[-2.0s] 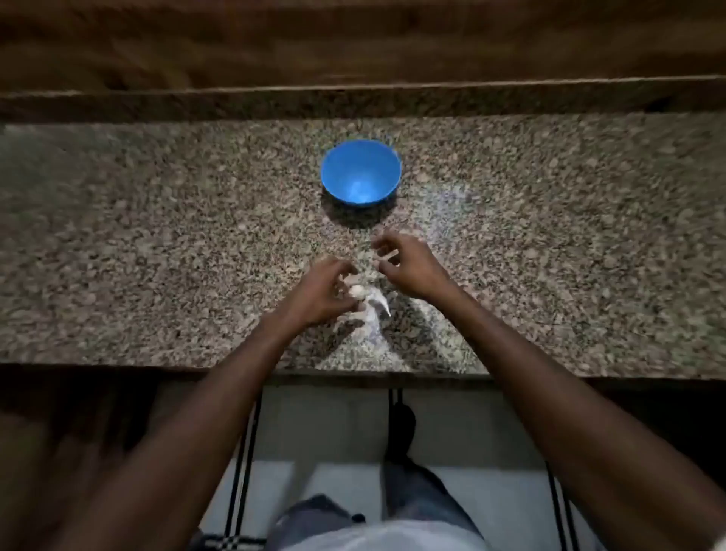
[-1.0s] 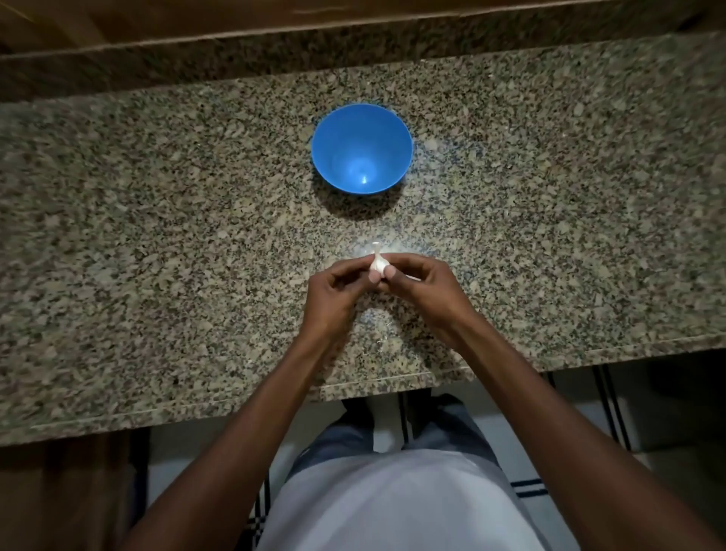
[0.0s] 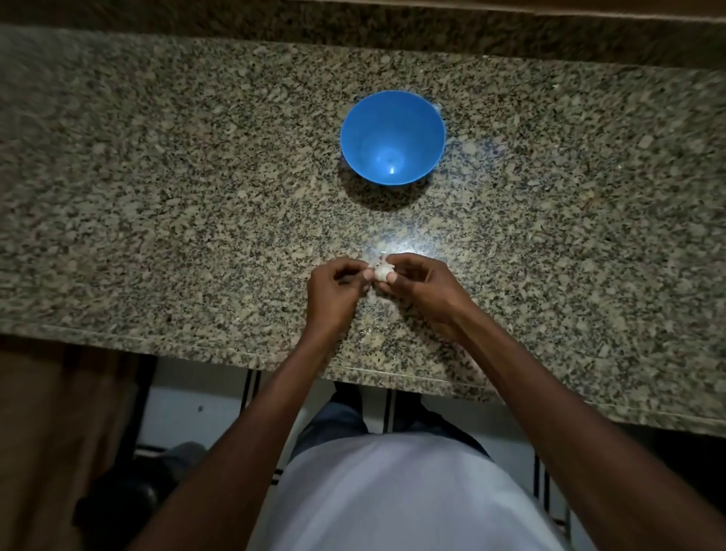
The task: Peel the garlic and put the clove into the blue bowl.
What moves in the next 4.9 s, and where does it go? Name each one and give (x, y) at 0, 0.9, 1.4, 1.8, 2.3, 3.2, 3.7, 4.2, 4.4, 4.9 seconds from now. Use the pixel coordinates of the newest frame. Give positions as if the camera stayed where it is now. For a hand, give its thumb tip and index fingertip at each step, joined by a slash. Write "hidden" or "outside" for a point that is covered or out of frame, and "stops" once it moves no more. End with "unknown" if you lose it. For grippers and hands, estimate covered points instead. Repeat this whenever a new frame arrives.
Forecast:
small white garlic bulb: (383, 272) (375, 275) (372, 277) (372, 278) (376, 275) (370, 276) (368, 275) (374, 277) stops
strip of papery garlic skin: hidden hidden hidden hidden hidden hidden hidden (339, 270) (349, 256) (458, 218)
right hand: (389, 280)/(385, 266) (381, 282)/(379, 271) (372, 286)/(373, 276) (378, 289)/(372, 277) (377, 287)/(379, 274) (375, 290)/(377, 280) (377, 281)/(374, 271) (376, 283)/(375, 270) (380, 283)/(377, 259) (375, 293)/(374, 273)

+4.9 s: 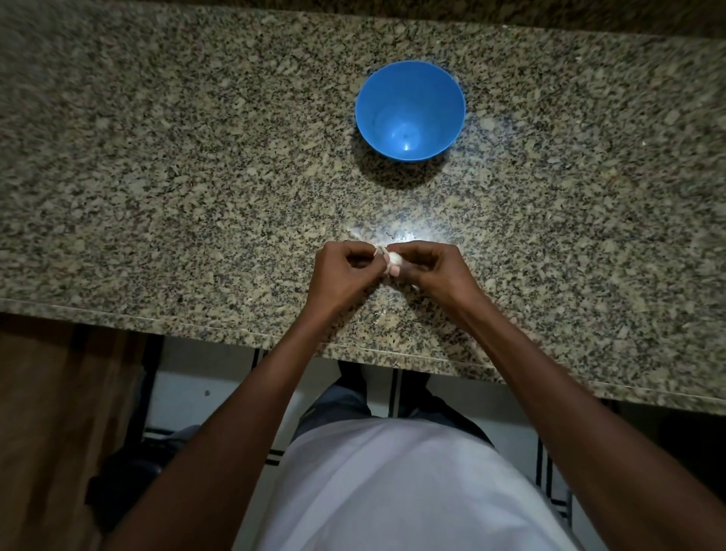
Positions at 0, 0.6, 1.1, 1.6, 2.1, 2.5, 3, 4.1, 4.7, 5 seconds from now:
small white garlic bulb: (392, 259) (390, 256) (389, 255) (386, 252) (387, 254) (387, 254) (384, 249) (385, 238) stops
single garlic clove: hidden hidden hidden hidden hidden hidden hidden (359, 259) (382, 270) (364, 266)
left hand: (385, 257)/(382, 254) (388, 258)/(381, 251) (391, 258)/(380, 254) (389, 257)/(381, 253) (382, 259)/(376, 256) (389, 259)/(380, 254) (381, 255)/(373, 248) (358, 264)/(354, 254) (381, 272)/(371, 254) (364, 266)/(365, 261)
right hand: (391, 272)/(390, 252) (397, 261)/(394, 256) (389, 262)/(389, 246) (383, 262)/(387, 244) (385, 263)/(387, 246) (387, 262)/(391, 247) (383, 259)/(387, 241) (400, 231)/(393, 221) (388, 271)/(389, 261) (407, 272)/(392, 268)

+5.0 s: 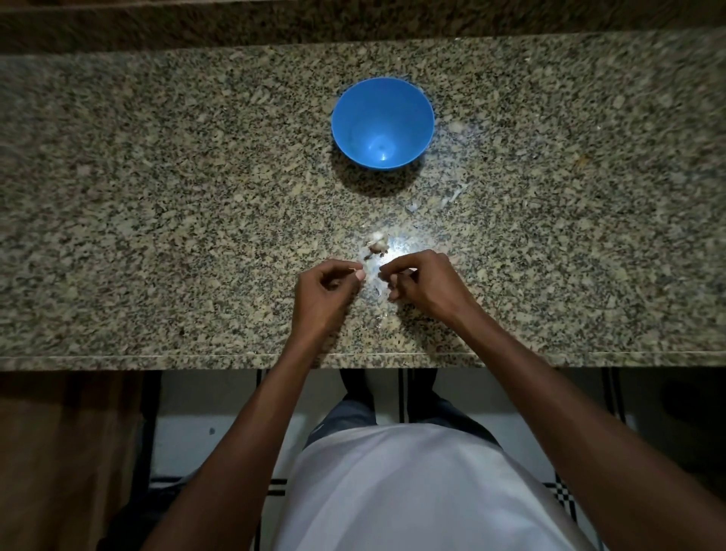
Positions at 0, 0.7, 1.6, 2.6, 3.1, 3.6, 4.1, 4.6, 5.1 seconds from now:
single garlic clove: (361, 273) (392, 255) (401, 256) hidden hidden hidden (399, 256) (394, 255) (402, 256)
left hand: (361, 272)/(361, 268) (389, 262)/(386, 254) (383, 259)/(382, 252) (353, 263)/(345, 256) (353, 264)/(350, 261) (346, 265)/(348, 261) (396, 260)/(393, 245) (384, 249)/(390, 245) (381, 252)/(387, 248)
right hand: (403, 273)/(387, 272) (398, 259)/(399, 254) (404, 260)/(402, 253) (404, 254)/(405, 265) (404, 258)/(401, 265) (401, 257)/(403, 263) (405, 262)/(402, 258) (397, 255)/(402, 252) (406, 261)/(401, 260)

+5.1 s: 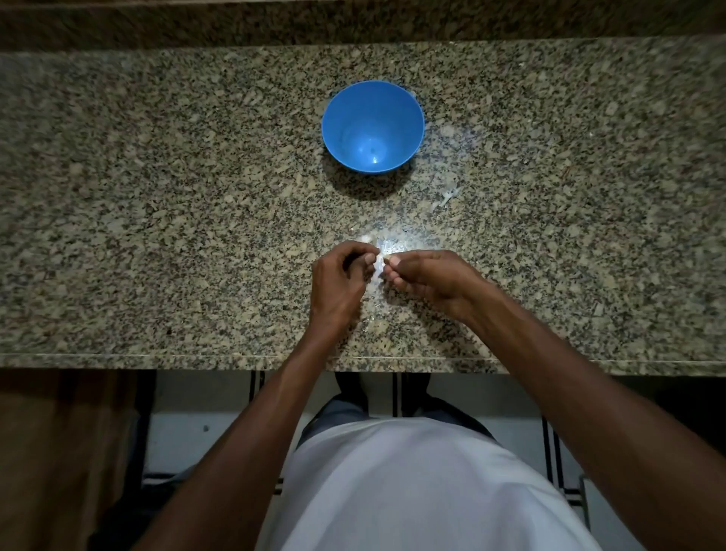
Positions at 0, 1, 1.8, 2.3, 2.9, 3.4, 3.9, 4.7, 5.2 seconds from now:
left hand: (367, 256)/(374, 252) (338, 267)/(340, 263) (373, 262)/(376, 251) (377, 271)/(370, 264) (372, 266)/(376, 265) (380, 266)/(377, 258) (372, 267)/(365, 254) (372, 258)/(376, 266) (360, 283)/(368, 269)
right hand: (393, 265)/(388, 264) (396, 247)/(397, 260) (387, 264)/(386, 262) (390, 262)/(383, 266) (387, 262)/(381, 257) (385, 252)/(384, 249) (383, 249)/(385, 249) (386, 259)/(383, 249) (393, 264)/(389, 262)

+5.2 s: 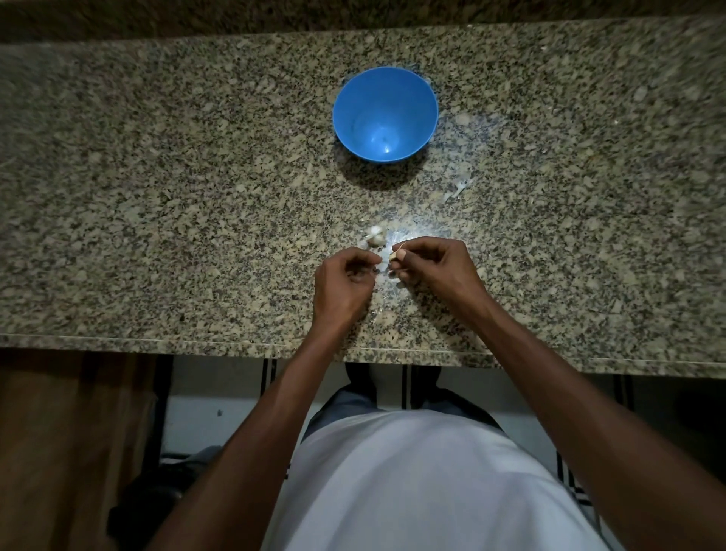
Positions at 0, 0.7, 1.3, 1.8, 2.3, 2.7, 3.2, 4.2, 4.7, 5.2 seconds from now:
single garlic clove: (396, 255) (386, 249) (386, 259) (387, 258) (394, 267) (398, 264) (390, 263) (389, 280) (398, 266) (389, 272)
left hand: (368, 274)/(377, 260) (377, 249)/(375, 246) (378, 263)/(379, 263) (376, 255)/(379, 259) (382, 265)/(376, 262) (377, 271)/(371, 264) (392, 270)/(388, 261) (376, 280)/(384, 289) (388, 283)/(384, 274) (389, 274)/(387, 274)
right hand: (402, 255)/(399, 253) (392, 248)/(390, 246) (396, 257)/(391, 255) (392, 255)/(392, 250) (402, 264)/(397, 261) (404, 265)/(402, 262) (394, 265)/(395, 263) (397, 274)/(393, 281) (407, 270)/(399, 259) (395, 269)/(394, 268)

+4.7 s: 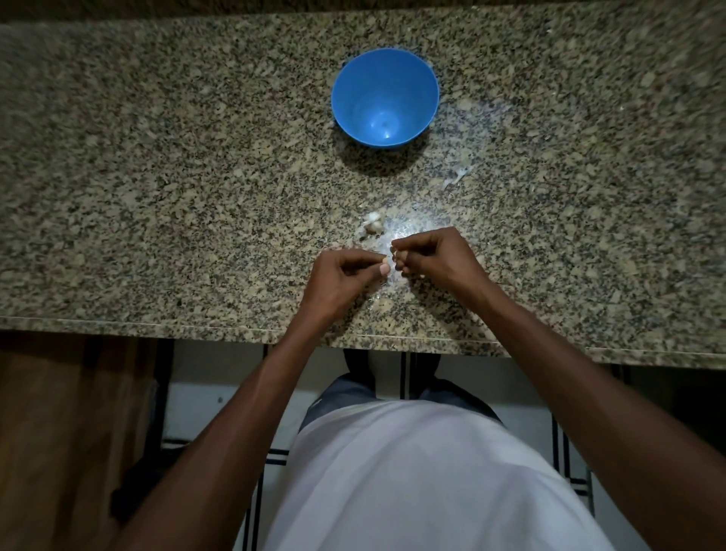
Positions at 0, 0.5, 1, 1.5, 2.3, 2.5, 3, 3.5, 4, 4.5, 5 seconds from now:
single garlic clove: (396, 253) (386, 259) (386, 265) (388, 262) (390, 258) (390, 258) (400, 255) (392, 261) (393, 252) (388, 252) (377, 244)
left hand: (385, 269)/(381, 261) (386, 260)/(384, 261) (383, 265)/(382, 271) (375, 267)/(377, 273) (390, 262)/(388, 268) (392, 261)/(389, 267) (382, 266)/(370, 264) (366, 262)/(360, 259) (371, 262)/(370, 255) (372, 247)/(372, 239) (372, 248)/(374, 240)
right hand: (405, 257)/(397, 246) (392, 256)/(392, 254) (393, 258)/(391, 259) (394, 263)/(392, 263) (395, 259)/(394, 255) (397, 257)/(393, 251) (404, 257)/(395, 252) (398, 263)/(397, 258) (395, 248)/(397, 257) (396, 255)/(395, 251) (400, 251)/(397, 249)

